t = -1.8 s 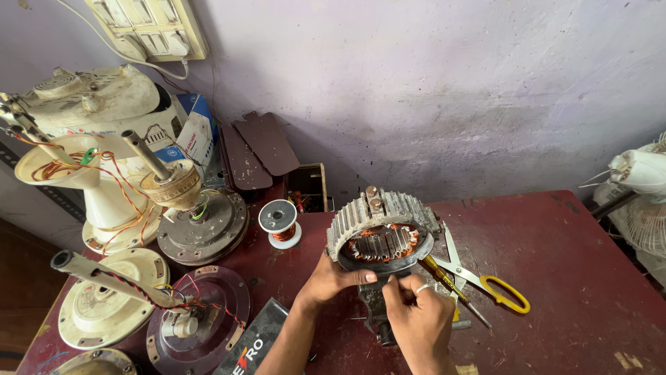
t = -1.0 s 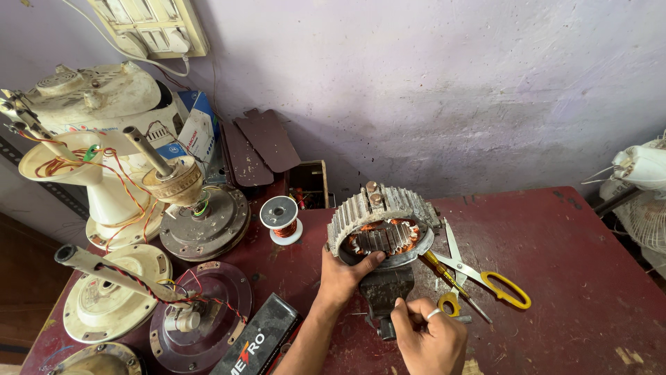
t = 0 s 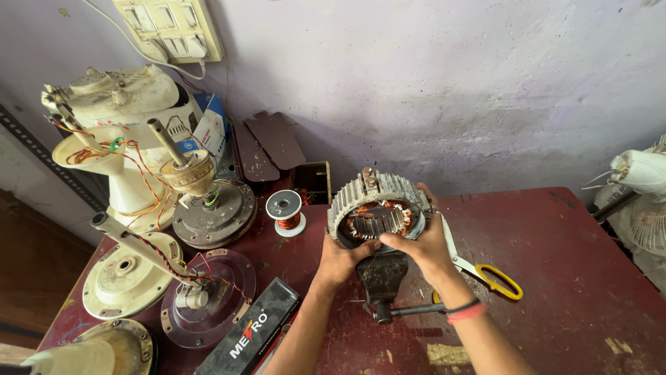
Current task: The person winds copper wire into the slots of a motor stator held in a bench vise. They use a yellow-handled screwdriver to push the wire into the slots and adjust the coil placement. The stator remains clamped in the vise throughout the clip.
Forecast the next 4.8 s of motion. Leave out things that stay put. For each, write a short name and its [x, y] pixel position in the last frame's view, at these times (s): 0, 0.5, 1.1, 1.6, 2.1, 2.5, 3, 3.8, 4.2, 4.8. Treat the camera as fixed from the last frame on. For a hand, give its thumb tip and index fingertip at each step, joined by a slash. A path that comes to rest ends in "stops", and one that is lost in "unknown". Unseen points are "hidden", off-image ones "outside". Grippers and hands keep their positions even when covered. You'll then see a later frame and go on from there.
thin copper wire strand: hidden hidden [381, 314] hidden hidden hidden hidden hidden hidden [378, 295]
left hand: [379, 245]/[370, 219] [372, 255]/[365, 226] [371, 273]/[360, 233] [370, 248]/[363, 217] [370, 241]/[358, 209] [371, 238]/[358, 206] [369, 236]/[359, 211] stops
right hand: [387, 239]/[410, 194] [383, 254]/[384, 224] [386, 270]/[393, 228] [385, 252]/[387, 213] [381, 243]/[383, 206] [380, 242]/[382, 206] [449, 233]/[452, 214] [386, 270]/[374, 262] [358, 344]/[335, 335] [392, 257]/[378, 239]

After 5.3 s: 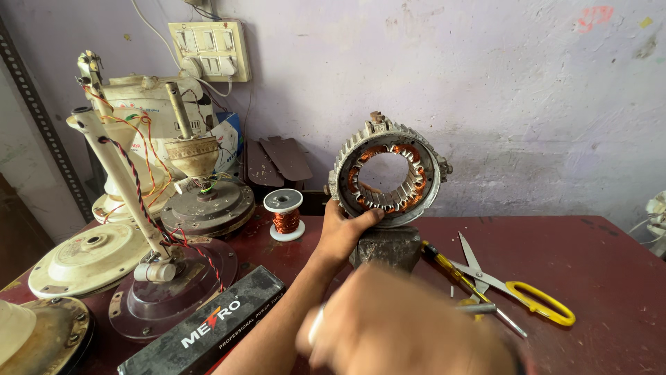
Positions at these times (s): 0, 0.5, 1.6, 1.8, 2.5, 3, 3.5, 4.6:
thin copper wire strand: hidden hidden [396, 293] [395, 302] [397, 309] [384, 303] hidden hidden
left hand: [379, 213]/[368, 195] [378, 210]/[362, 193] [381, 212]/[367, 184] [383, 212]/[368, 180] [381, 211]/[370, 190] [382, 213]/[374, 194] [381, 212]/[372, 190] [380, 211]/[371, 189]
right hand: [349, 295]/[345, 298] [461, 147]/[485, 129] [390, 213]/[396, 182] [390, 213]/[395, 184] [444, 156]/[455, 142] [397, 245]/[385, 236] [333, 337]/[344, 330] [395, 270]/[416, 265]

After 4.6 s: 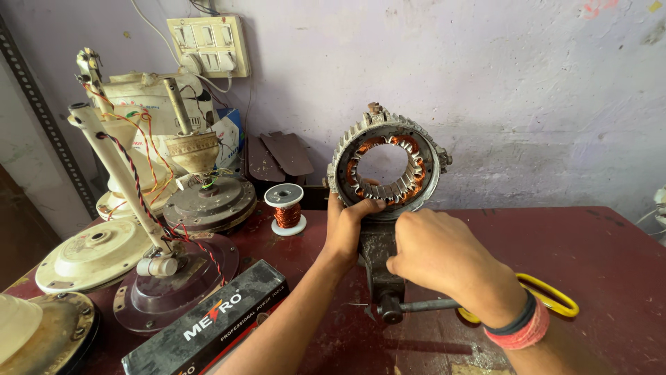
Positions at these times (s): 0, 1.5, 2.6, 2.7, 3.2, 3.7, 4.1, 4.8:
thin copper wire strand: hidden hidden [409, 328] [408, 323] [404, 302] [401, 283] [386, 311] [386, 286]
left hand: [380, 206]/[371, 184] [378, 209]/[372, 191] [353, 205]/[361, 202] [354, 199]/[361, 197] [377, 245]/[403, 234] [389, 228]/[387, 218] [377, 220]/[377, 214] [378, 213]/[370, 217]
right hand: [395, 265]/[417, 260] [342, 330]/[350, 310] [375, 304]/[406, 286] [380, 309]/[388, 274] [379, 321]/[383, 302] [398, 211]/[392, 205] [384, 253]/[368, 245] [387, 219]/[367, 220]

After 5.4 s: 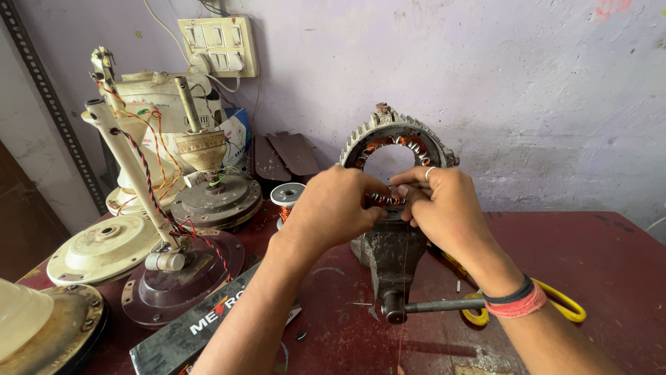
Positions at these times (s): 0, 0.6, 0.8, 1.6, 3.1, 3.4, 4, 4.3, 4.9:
thin copper wire strand: [404, 281] [403, 282] [402, 286] [397, 302] [415, 305] [409, 298] [397, 282] [403, 284] [414, 285]
left hand: [381, 213]/[391, 193] [373, 203]/[382, 192] [376, 203]/[377, 195] [377, 203]/[377, 193] [318, 145]/[371, 162] [325, 138]/[371, 159] [331, 141]/[375, 150] [330, 141]/[377, 154] [326, 140]/[384, 165]
right hand: [403, 189]/[391, 183] [400, 192]/[403, 182] [385, 208]/[384, 200] [392, 231]/[394, 243] [414, 185]/[427, 198] [411, 193]/[426, 209] [397, 190]/[405, 202] [391, 201]/[394, 208] [405, 180]/[406, 181]

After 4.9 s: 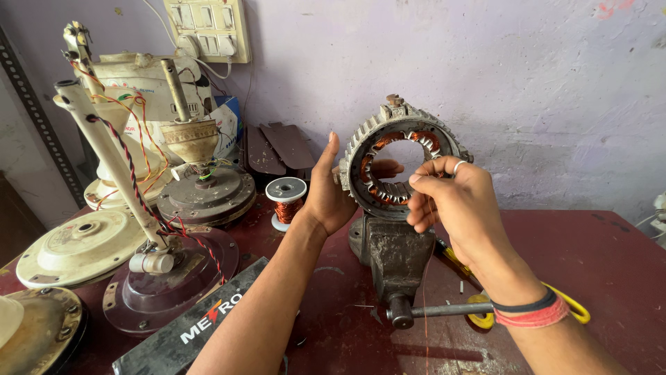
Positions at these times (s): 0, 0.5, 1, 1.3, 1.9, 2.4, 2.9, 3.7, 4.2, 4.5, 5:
thin copper wire strand: [425, 292] [420, 293] [421, 296] [421, 298] [415, 293] [416, 294] [411, 298] [408, 293] [408, 294] [409, 297] [414, 299]
left hand: [330, 133]/[391, 161] [330, 134]/[384, 147] [326, 131]/[386, 155] [329, 133]/[383, 161] [344, 143]/[377, 156] [342, 161]/[379, 164] [378, 202]/[337, 162] [397, 201]/[367, 155] [395, 201]/[377, 163] [395, 201]/[382, 170] [378, 182]/[383, 165]
right hand: [416, 179]/[417, 180] [397, 199]/[397, 198] [392, 205]/[392, 205] [393, 207]/[393, 205] [395, 215]/[396, 208] [403, 207]/[400, 211] [404, 200]/[404, 213] [407, 208]/[405, 223] [407, 210]/[406, 230] [405, 212]/[407, 233] [406, 198]/[413, 226]

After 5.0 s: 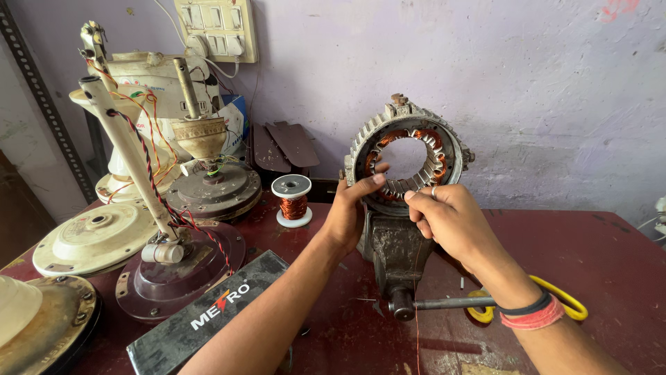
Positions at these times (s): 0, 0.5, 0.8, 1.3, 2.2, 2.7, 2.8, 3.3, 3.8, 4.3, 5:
thin copper wire strand: [415, 292] [409, 294] [412, 293] [418, 295] [430, 299] [432, 299] [432, 299] [429, 299] [431, 298] [447, 302] [440, 301]
left hand: [382, 178]/[386, 163] [380, 188]/[388, 172] [380, 190]/[388, 174] [380, 190]/[387, 173] [382, 190]/[388, 174] [381, 188]/[387, 172] [377, 187]/[385, 171] [379, 188]/[388, 172] [392, 199]/[386, 177] [396, 203]/[381, 174] [396, 199]/[379, 169]
right hand: [408, 194]/[415, 222] [404, 201]/[416, 227] [406, 192]/[406, 200] [383, 212]/[403, 195] [412, 198]/[419, 185] [398, 202]/[405, 197] [398, 202]/[404, 197] [396, 203]/[401, 202] [400, 205]/[401, 201] [416, 189]/[423, 197] [411, 190]/[416, 207]

